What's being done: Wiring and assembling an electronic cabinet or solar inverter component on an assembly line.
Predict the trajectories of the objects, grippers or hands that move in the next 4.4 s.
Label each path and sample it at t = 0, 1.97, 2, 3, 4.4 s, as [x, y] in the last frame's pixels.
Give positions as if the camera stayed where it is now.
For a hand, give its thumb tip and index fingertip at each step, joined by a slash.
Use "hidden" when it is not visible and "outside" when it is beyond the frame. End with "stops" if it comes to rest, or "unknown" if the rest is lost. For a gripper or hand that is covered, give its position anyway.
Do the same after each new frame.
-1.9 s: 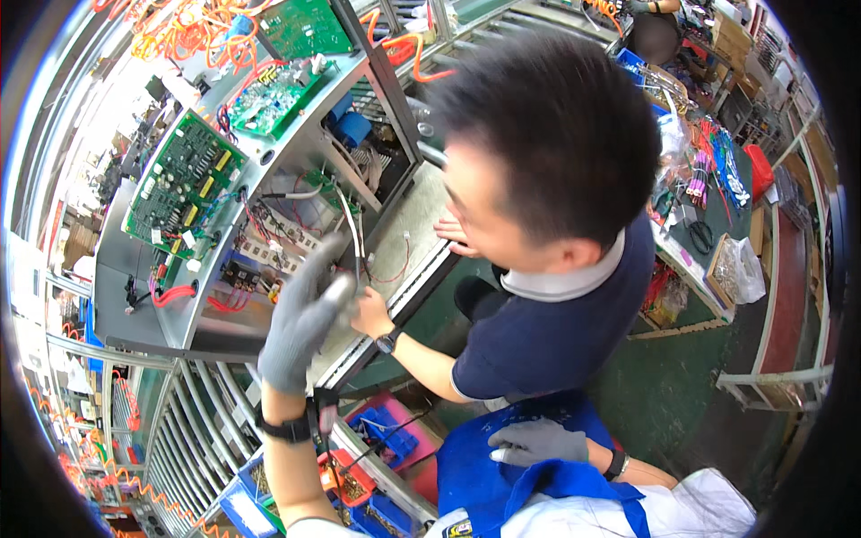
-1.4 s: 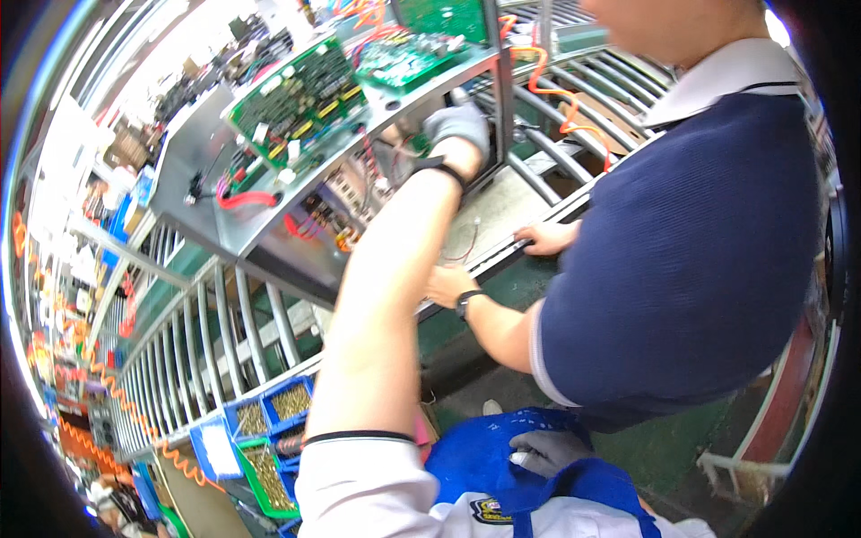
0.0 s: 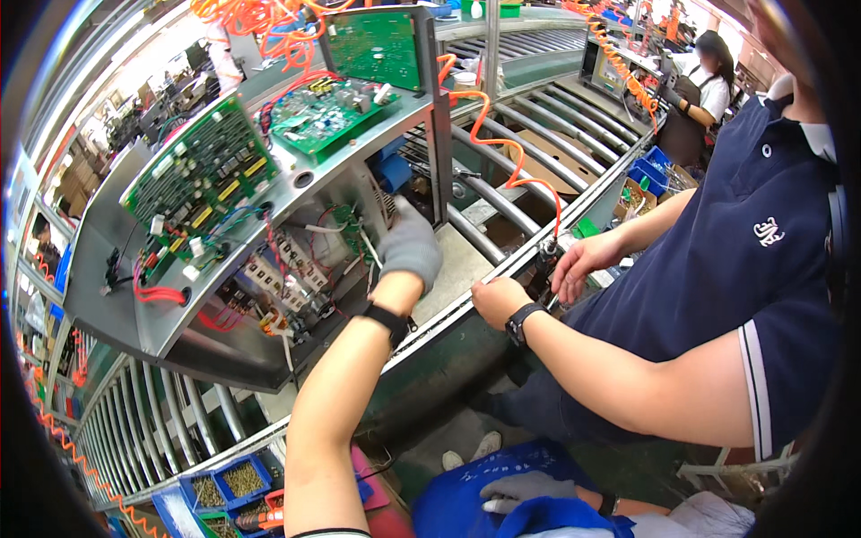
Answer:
left hand: [429, 235]/[391, 201] [424, 404]/[426, 397] [432, 416]/[433, 409] [316, 298]/[317, 286] [336, 428]/[334, 418]
right hand: [492, 506]/[484, 496] [472, 492]/[472, 476] [482, 504]/[482, 487] [455, 485]/[456, 470] [387, 508]/[377, 497]

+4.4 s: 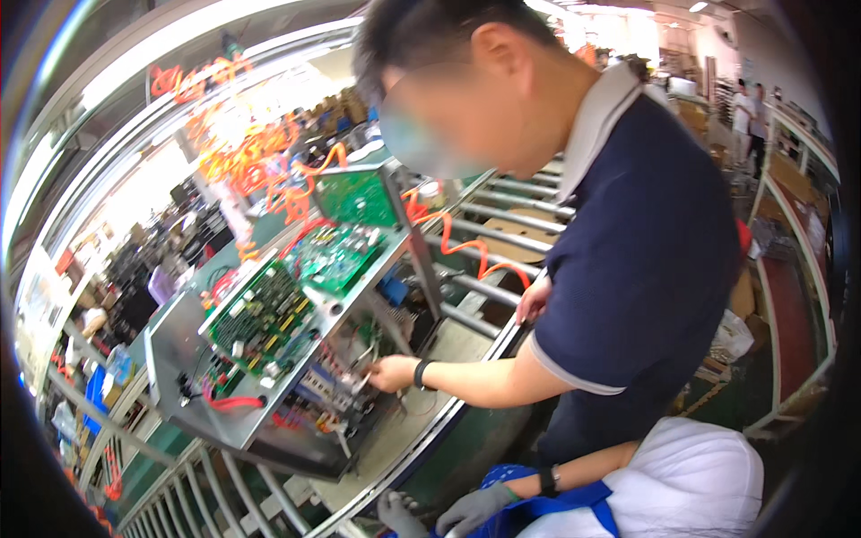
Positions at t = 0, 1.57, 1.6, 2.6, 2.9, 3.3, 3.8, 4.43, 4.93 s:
left hand: [394, 495]/[389, 489] [400, 525]/[397, 518] [404, 526]/[400, 520] [362, 346]/[353, 354] [365, 321]/[370, 325] [352, 309]/[345, 314] [344, 345]/[342, 352] [423, 507]/[406, 503] [418, 521]/[401, 515]
right hand: [453, 537]/[443, 535] outside/[455, 534] outside/[453, 532] [472, 490]/[465, 480] [479, 467]/[474, 463] [455, 479]/[449, 474] [486, 483]/[476, 479] [486, 530]/[475, 526] [384, 513]/[369, 492]

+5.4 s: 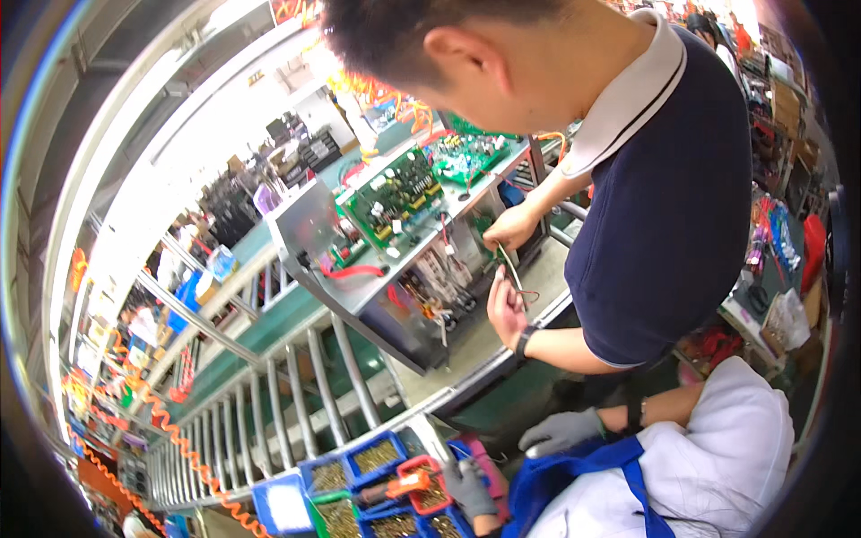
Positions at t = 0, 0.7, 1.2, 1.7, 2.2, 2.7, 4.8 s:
left hand: [463, 466]/[453, 459] [469, 466]/[466, 457] [474, 361]/[456, 346] [334, 369]/[328, 375] [491, 440]/[498, 438] [482, 443]/[488, 437] [322, 318]/[306, 320]
right hand: [534, 433]/[509, 416] [523, 475]/[513, 462] [509, 482]/[502, 470] [540, 461]/[538, 447] [505, 459]/[509, 444] [512, 466]/[518, 451] [506, 346]/[503, 344]

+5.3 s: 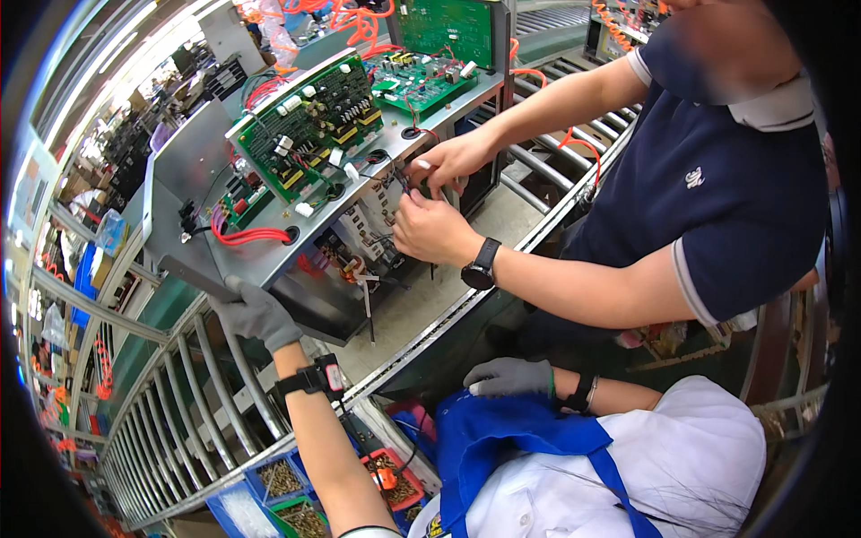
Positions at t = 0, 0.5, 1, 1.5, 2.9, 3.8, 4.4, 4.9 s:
left hand: [228, 278]/[216, 277] [227, 265]/[217, 263] [234, 253]/[215, 250] [229, 258]/[213, 256] [225, 261]/[209, 258] [229, 256]/[210, 256] stops
right hand: [473, 392]/[467, 387] [494, 421]/[483, 415] [484, 439]/[473, 423] [461, 440]/[454, 426] [466, 453]/[461, 439] [471, 451]/[469, 435] stops

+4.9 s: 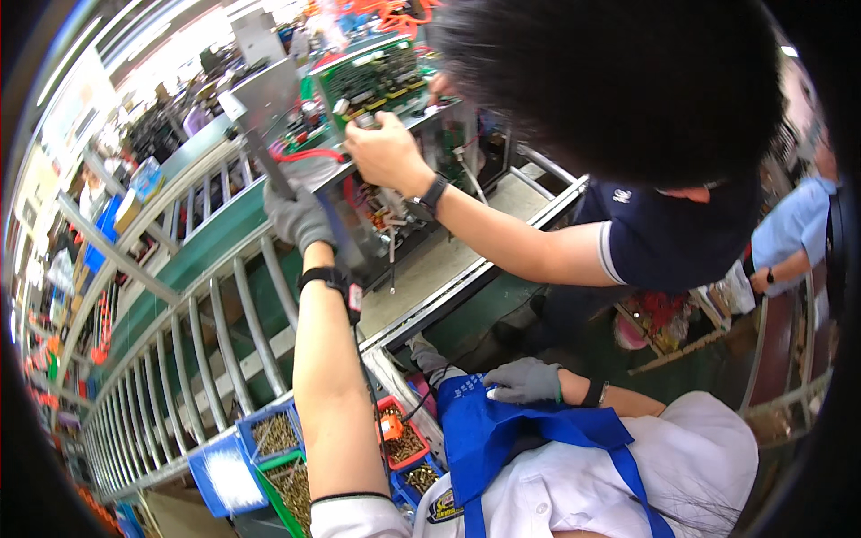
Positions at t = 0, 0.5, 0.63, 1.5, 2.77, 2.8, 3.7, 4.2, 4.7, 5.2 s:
multicolored wire bundle with white connector: hidden hidden hidden hidden [447, 127] [447, 127] [441, 121] [411, 123] [452, 88] [452, 88]
left hand: [291, 179]/[270, 178] [288, 181]/[271, 179] [290, 181]/[269, 180] [289, 182]/[269, 181] [273, 197]/[256, 202] [272, 200]/[255, 204] [413, 136]/[408, 104] [383, 135]/[390, 129] [305, 132]/[310, 123] [416, 139]/[435, 89]
right hand: [491, 397]/[487, 385] [491, 399]/[484, 387] [489, 399]/[484, 388] [487, 390]/[479, 377] [487, 146]/[501, 131] [480, 134]/[498, 119] [541, 96]/[540, 83] [408, 140]/[403, 129] [431, 138]/[424, 114] [566, 231]/[561, 221]

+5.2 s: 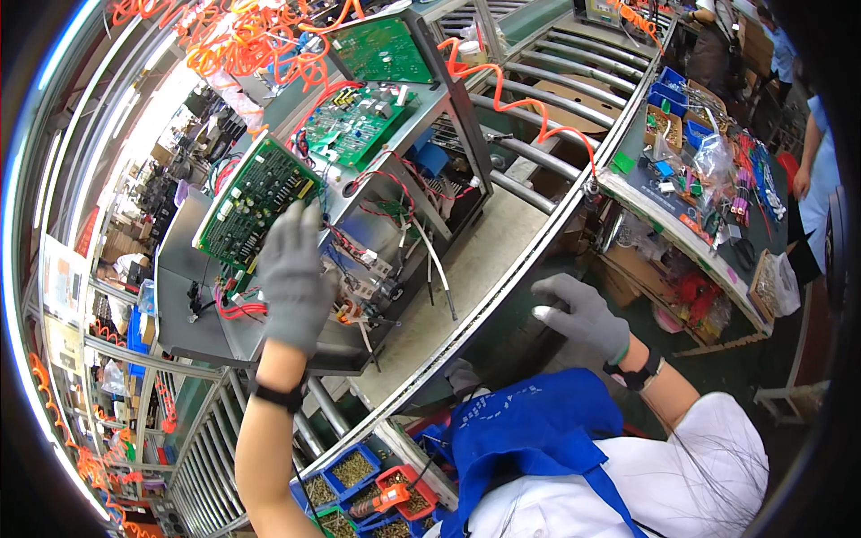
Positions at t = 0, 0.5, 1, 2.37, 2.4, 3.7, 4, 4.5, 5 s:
short white sleeved cable: hidden [395, 243] [395, 243] [394, 241] [395, 240] [395, 243] [394, 245] [396, 248] [388, 259]
red and black twisted wire with white plug: [383, 176] [389, 181] [309, 167] [386, 112] [386, 112] [386, 112] [386, 112] [386, 112] hidden
left hand: [325, 264]/[313, 203] [365, 178]/[371, 157] [285, 148]/[286, 150] [396, 251]/[407, 270] [397, 250]/[407, 270] [399, 253]/[410, 268] [401, 257]/[411, 277] [401, 258]/[411, 271] [408, 262]/[404, 277]
right hand: [542, 316]/[538, 295] [610, 331]/[612, 312] [562, 302]/[559, 288] [523, 235]/[516, 218] [521, 235]/[514, 219] [511, 243]/[509, 225] [512, 243]/[511, 223] stops

